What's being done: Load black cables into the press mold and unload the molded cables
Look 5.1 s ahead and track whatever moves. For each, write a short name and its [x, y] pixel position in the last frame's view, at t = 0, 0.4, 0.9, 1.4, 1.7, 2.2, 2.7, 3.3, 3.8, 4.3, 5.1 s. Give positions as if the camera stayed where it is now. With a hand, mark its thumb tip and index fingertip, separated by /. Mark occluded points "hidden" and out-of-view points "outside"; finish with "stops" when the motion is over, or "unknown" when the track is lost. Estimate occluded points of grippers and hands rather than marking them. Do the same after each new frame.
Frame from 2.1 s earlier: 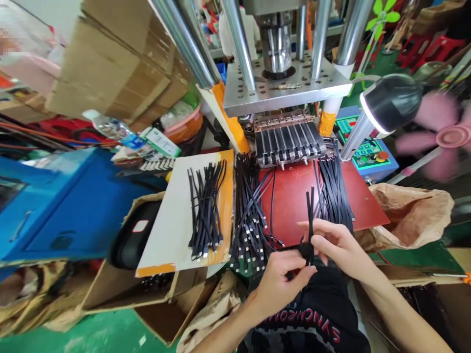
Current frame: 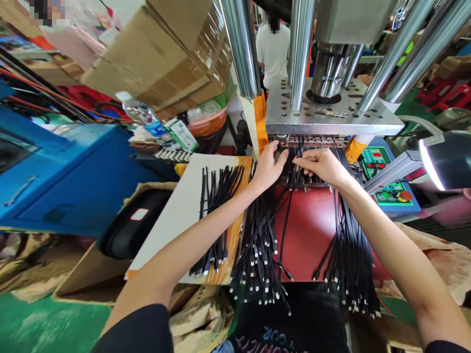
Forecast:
pair of flat black cables: hidden hidden hidden hidden hidden hidden [373, 253] [330, 263] [324, 267] [316, 254] [304, 163]
left hand: [286, 154]/[285, 144] [285, 190]/[293, 177] [293, 194]/[298, 175] [296, 165]/[295, 150] [292, 145]/[292, 141] [267, 212]/[261, 221] [278, 212]/[273, 224] [331, 305]/[321, 321] [333, 251]/[336, 255] [337, 255]/[328, 259] [296, 158]/[299, 151]
right hand: [292, 161]/[303, 171] [288, 151]/[297, 160] [294, 150]/[294, 148] [304, 156]/[294, 148] [301, 141]/[295, 139] [345, 241]/[354, 246] [367, 246]/[367, 256] [333, 272]/[334, 288] [320, 276]/[321, 294] [314, 255]/[313, 270] [304, 156]/[311, 166]

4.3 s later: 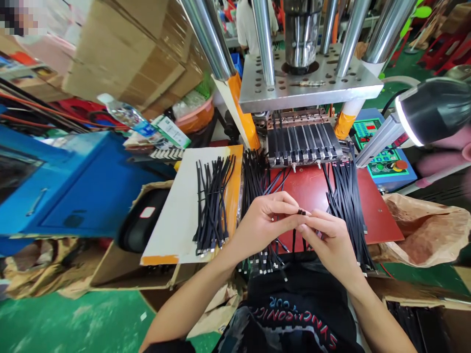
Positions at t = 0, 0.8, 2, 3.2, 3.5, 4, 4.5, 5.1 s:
pair of flat black cables: [300, 224] [288, 142] [292, 138] [288, 141] stops
pair of flat black cables: hidden hidden hidden [357, 219] [358, 222] [331, 229] [305, 228] [307, 229]
left hand: [313, 219]/[309, 225] [281, 139]/[283, 131] [295, 140]/[293, 127] [261, 206]/[256, 213] [259, 210]/[255, 218] [265, 201]/[259, 211] [306, 266]/[305, 271] [312, 212]/[312, 223]
right hand: [298, 225]/[299, 238] [287, 134]/[297, 145] [300, 131]/[293, 122] [351, 233]/[354, 238] [351, 238]/[354, 244] [323, 243]/[327, 252] [307, 239]/[312, 255] [311, 239]/[301, 232]

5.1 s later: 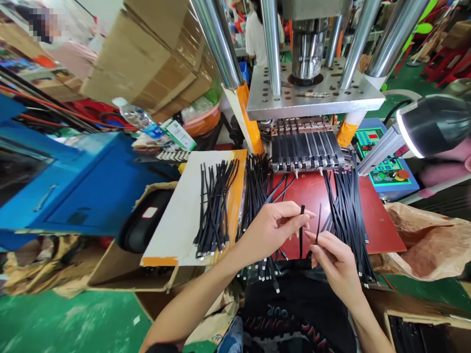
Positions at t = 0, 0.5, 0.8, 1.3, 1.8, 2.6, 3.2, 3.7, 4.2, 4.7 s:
pair of flat black cables: [308, 235] [305, 223] [298, 197] [305, 147] [311, 149] [315, 148] [312, 147] stops
pair of flat black cables: hidden hidden hidden hidden hidden hidden hidden [340, 212] [315, 236] [323, 234]
left hand: [314, 218]/[313, 230] [330, 209]/[310, 218] [313, 149]/[302, 162] [301, 134]/[301, 133] [308, 173]/[314, 161] [316, 158]/[314, 144] [303, 147]/[304, 146] [268, 203]/[263, 211] [322, 250]/[315, 267] [326, 239]/[325, 235]
right hand: [312, 246]/[302, 238] [302, 237]/[301, 246] [287, 247]/[301, 258] [308, 147]/[319, 156] [308, 142]/[314, 148] [322, 145]/[313, 139] [326, 146]/[321, 136] [340, 218]/[345, 227] [308, 274]/[319, 286] [317, 244]/[322, 263]

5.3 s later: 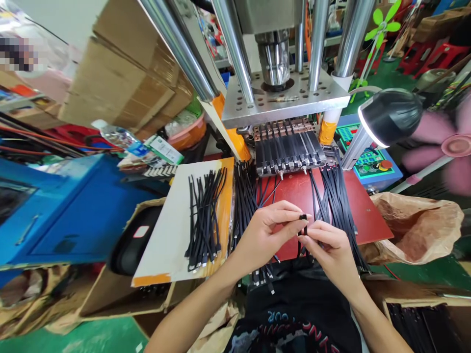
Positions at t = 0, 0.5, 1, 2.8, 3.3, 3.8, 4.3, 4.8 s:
pair of flat black cables: [303, 230] [300, 176] [307, 147] [309, 144] [309, 144] hidden hidden hidden
left hand: [309, 223]/[317, 228] [295, 143]/[289, 157] [304, 171]/[311, 158] unknown
right hand: [302, 236]/[299, 243] [306, 217]/[320, 227] [301, 141]/[312, 147] [367, 259]/[367, 260] [350, 245]/[353, 251] [347, 246]/[350, 246] [415, 226]/[399, 225] [353, 188]/[351, 191]

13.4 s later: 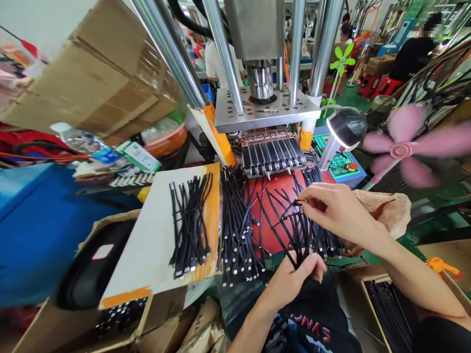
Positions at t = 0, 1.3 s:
bunch of molded black cables: [296, 224] [176, 227]
left hand: [320, 252]/[323, 275] [155, 281]/[159, 259]
right hand: [301, 205]/[298, 212] [181, 205]/[199, 205]

